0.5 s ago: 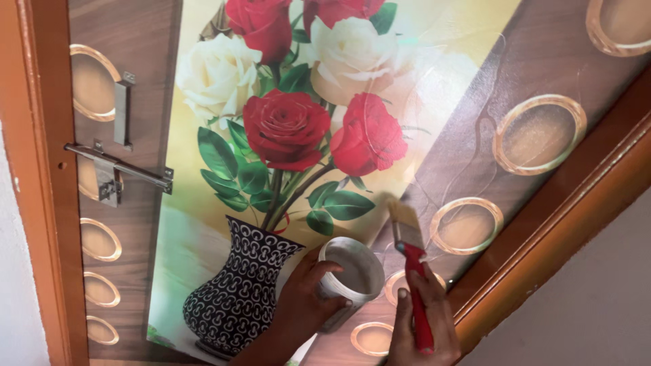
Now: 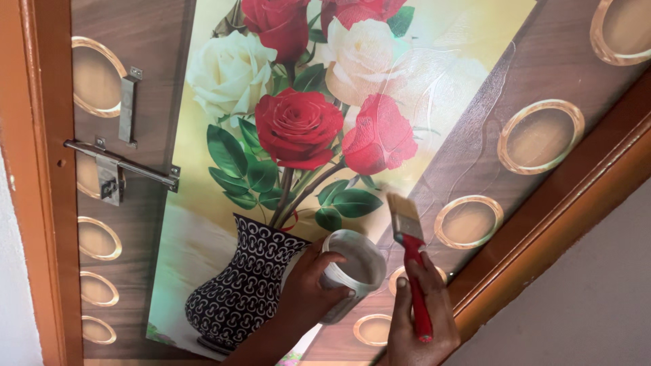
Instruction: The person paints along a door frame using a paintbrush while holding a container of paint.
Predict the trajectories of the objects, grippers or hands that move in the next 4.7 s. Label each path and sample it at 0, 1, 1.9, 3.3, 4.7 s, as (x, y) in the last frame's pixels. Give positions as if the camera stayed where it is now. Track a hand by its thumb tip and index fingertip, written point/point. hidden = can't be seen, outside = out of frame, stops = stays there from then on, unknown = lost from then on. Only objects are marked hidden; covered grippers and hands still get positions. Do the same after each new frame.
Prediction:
red-handled paintbrush: (414, 264) (386, 249) (334, 252) (336, 212) (322, 227)
white plastic paint container: (350, 270) (334, 259) (302, 251) (279, 244) (282, 245)
left hand: (349, 297)/(342, 262) (332, 282)/(325, 248) (305, 272)/(296, 237) (279, 269)/(271, 234) (281, 267)/(272, 236)
right hand: (404, 281)/(416, 265) (375, 270)/(386, 252) (324, 269)/(333, 252) (327, 233)/(341, 215) (319, 236)/(330, 223)

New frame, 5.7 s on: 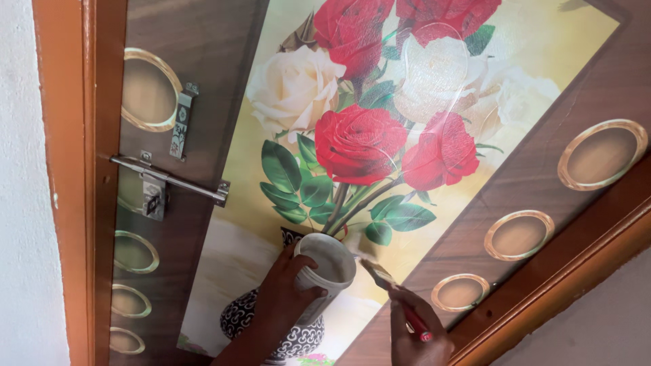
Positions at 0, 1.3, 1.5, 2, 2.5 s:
red-handled paintbrush: (397, 298) (454, 291) (434, 301) (457, 297) (431, 315)
white plastic paint container: (321, 270) (335, 281) (339, 285) (342, 285) (353, 292)
left hand: (324, 296)/(312, 268) (336, 307)/(325, 277) (342, 311)/(331, 281) (344, 312)/(333, 282) (355, 320)/(346, 289)
right hand: (396, 301)/(399, 290) (444, 312)/(455, 296) (430, 313)/(437, 293) (451, 305)/(464, 291) (430, 329)/(434, 312)

